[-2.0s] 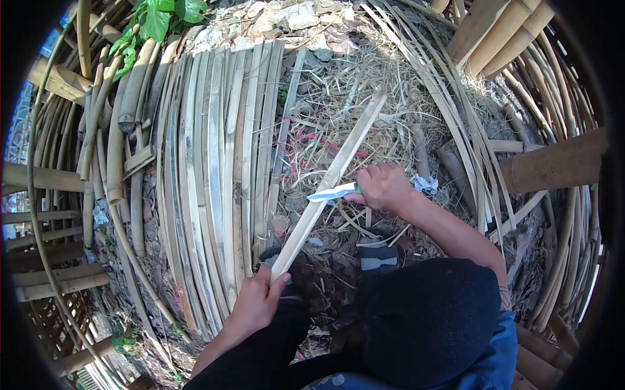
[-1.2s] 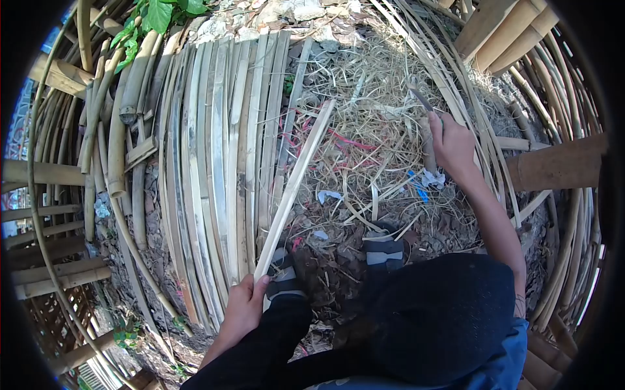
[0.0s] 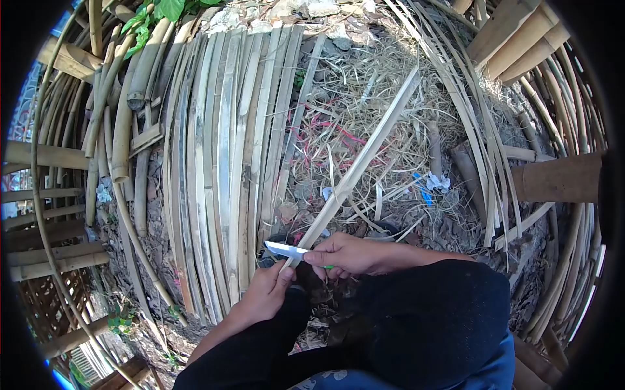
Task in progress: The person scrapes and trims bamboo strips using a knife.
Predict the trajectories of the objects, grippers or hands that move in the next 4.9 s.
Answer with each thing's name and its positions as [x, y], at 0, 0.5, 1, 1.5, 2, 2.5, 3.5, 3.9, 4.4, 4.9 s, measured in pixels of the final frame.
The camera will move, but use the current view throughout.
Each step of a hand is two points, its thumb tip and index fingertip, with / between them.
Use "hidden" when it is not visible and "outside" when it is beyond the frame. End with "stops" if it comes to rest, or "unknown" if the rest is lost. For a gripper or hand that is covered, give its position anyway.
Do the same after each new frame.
long pale bamboo strip: [343, 189] [335, 199] [296, 188] [319, 194] [290, 193] [311, 192] [317, 195] [315, 192] [320, 193] [314, 214]
green-handled knife: [304, 254] [321, 232] [414, 158] [309, 216] [419, 121] [305, 245] [337, 203] [370, 184] [370, 151] [459, 120]
left hand: [292, 267]/[293, 275] [285, 270]/[282, 283] [258, 272]/[259, 286] [276, 268]/[274, 281] [258, 271]/[261, 290] [267, 267]/[278, 289] [267, 269]/[280, 293] [266, 269]/[279, 292] [261, 282]/[259, 295] [231, 333]/[226, 333]
right hand: [304, 259]/[325, 280] [322, 230]/[337, 255] [413, 159]/[406, 185] [307, 225]/[326, 220] [417, 128]/[418, 151] [306, 251]/[323, 240] [331, 213]/[351, 203] [360, 193]/[373, 188] [375, 160]/[400, 163] [458, 133]/[482, 140]

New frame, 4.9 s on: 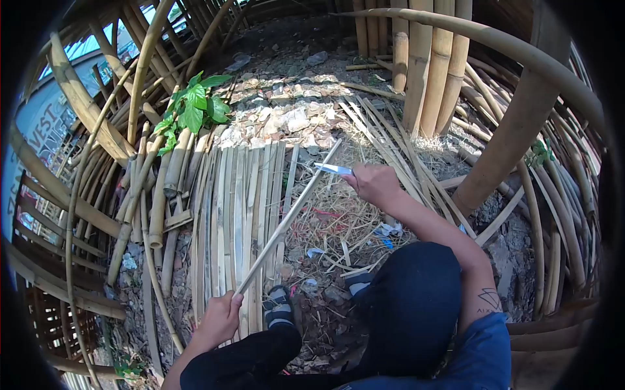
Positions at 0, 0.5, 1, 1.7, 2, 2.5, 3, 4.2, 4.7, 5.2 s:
long pale bamboo strip: [283, 226] [213, 258] [216, 195] [256, 182] [256, 185] [265, 187] [254, 189] [250, 196] [245, 197] [241, 192]
green-handled knife: [344, 172] [406, 108] [286, 166] [391, 96] [327, 118] [367, 96] [344, 109] [311, 137] [289, 148] [269, 160]
left hand: [240, 295]/[236, 306] [191, 332]/[193, 341] [179, 292]/[180, 304] [203, 272]/[195, 282] [207, 271]/[197, 280] [211, 272]/[200, 276] [205, 270]/[193, 275] [211, 264]/[198, 273] [211, 262]/[201, 273] [212, 253]/[202, 268]
right hand: [343, 178]/[364, 177] [415, 110]/[423, 126] [286, 177]/[313, 169] [397, 90]/[395, 111] [338, 118]/[351, 145] [372, 91]/[369, 117] [343, 110]/[346, 136] [317, 136]/[321, 162] [292, 149]/[301, 170] [274, 160]/[283, 184]

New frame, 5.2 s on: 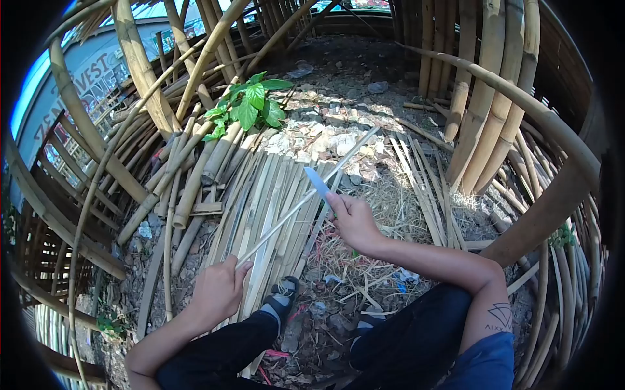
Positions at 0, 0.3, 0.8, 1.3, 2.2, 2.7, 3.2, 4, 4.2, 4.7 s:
green-handled knife: [324, 191] [312, 203] [317, 200] [334, 186] [319, 202] [306, 217] [312, 210] [305, 220] [310, 214] [325, 208]
left hand: [247, 264]/[233, 273] [250, 264]/[236, 272] [250, 265]/[236, 277] [252, 266]/[239, 284] [252, 266]/[241, 283] [258, 265]/[248, 286] [259, 263]/[251, 287] [260, 265]/[247, 282] [256, 266]/[243, 280] [254, 269]/[237, 276]
right hand: [330, 193]/[330, 217] [316, 207]/[320, 231] [322, 203]/[324, 228] [329, 193]/[333, 214] [326, 202]/[327, 227] [307, 221]/[315, 244] [314, 214]/[315, 238] [317, 209]/[320, 231] [311, 218]/[317, 240] [321, 212]/[326, 234]

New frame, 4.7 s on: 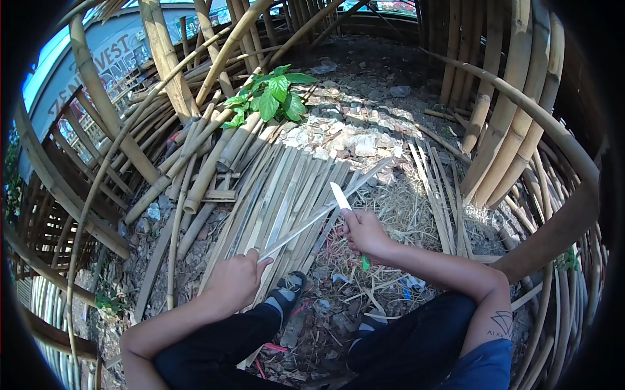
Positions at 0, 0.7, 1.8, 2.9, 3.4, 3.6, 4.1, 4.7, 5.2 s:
long pale bamboo strip: [312, 220] [311, 220] [287, 144] [301, 95] [316, 84] [334, 82] [336, 109] [333, 178] [339, 214]
green-handled knife: [345, 207] [319, 227] [350, 205] [352, 193] [359, 189] [369, 185] [349, 187] [353, 206] [326, 245]
left hand: [268, 261]/[250, 267] [270, 261]/[252, 267] [276, 148]/[280, 124] [459, 360]/[464, 355] [482, 314]/[485, 304] [455, 328]/[464, 310] [347, 146]/[343, 138] [304, 216]/[305, 218] [310, 248]/[312, 247]
right hand: [341, 210]/[343, 233] [321, 230]/[329, 251] [338, 225]/[339, 219] [340, 204]/[343, 202] [344, 202]/[346, 200] [352, 199]/[353, 196] [321, 203]/[324, 197] [357, 207]/[355, 213] [327, 249]/[340, 248]

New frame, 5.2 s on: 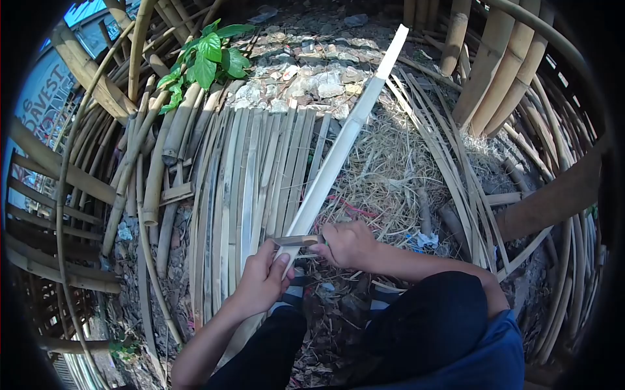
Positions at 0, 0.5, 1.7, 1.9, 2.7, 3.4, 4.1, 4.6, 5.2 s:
long pale bamboo strip: [317, 192] [312, 189] [317, 190] [319, 190] [325, 198] [331, 204] [318, 199] [321, 202] [305, 193]
green-handled knife: [310, 240] [332, 212] [327, 215] [331, 213] [366, 167] [304, 260] [329, 221] [305, 247] [355, 159]
left hand: [288, 255]/[291, 249] [282, 255]/[286, 254] [284, 266]/[286, 258] [285, 267]/[287, 259] [282, 274]/[281, 266] [293, 270]/[292, 259] [286, 267]/[289, 261] [286, 269]/[283, 264] [272, 269]/[265, 263]
right hand: [312, 246]/[330, 238] [328, 218]/[349, 208] [328, 221]/[345, 206] [329, 220]/[351, 207] [371, 174]/[378, 191] [302, 273]/[323, 258] [324, 232]/[346, 219] [307, 252]/[329, 247] [359, 165]/[371, 182]

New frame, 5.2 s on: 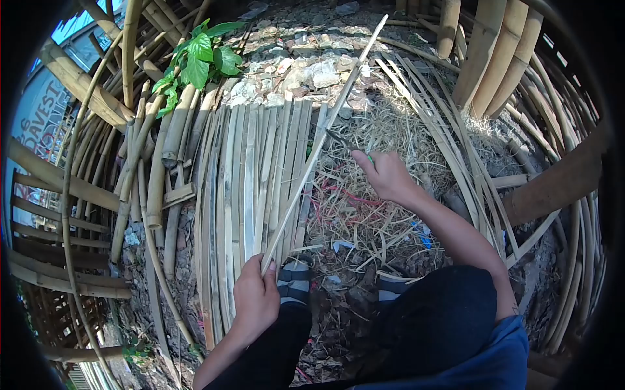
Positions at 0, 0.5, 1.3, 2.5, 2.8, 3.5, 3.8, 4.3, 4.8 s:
long pale bamboo strip: [301, 185] [325, 186] [319, 189] [317, 192] [313, 197] [314, 205] [313, 204] [311, 204] [310, 196]
green-handled knife: [351, 147] [309, 229] [358, 156] [378, 131] [377, 149] [403, 125] [377, 169] [392, 133] [334, 193]
left hand: [271, 266]/[265, 259] [288, 265]/[288, 274] [281, 273]/[281, 286] [272, 276]/[269, 277] [265, 286]/[263, 280] [259, 290]/[256, 281] [262, 289]/[259, 281] [261, 289]/[259, 282] [266, 283]/[264, 283]
right hand: [354, 153]/[370, 170] [314, 237]/[332, 223] [357, 162]/[374, 162] [380, 138]/[391, 153] [382, 156]/[392, 170] [405, 130]/[412, 145] [372, 165]/[378, 183] [385, 145]/[380, 172] [342, 194]/[356, 212]

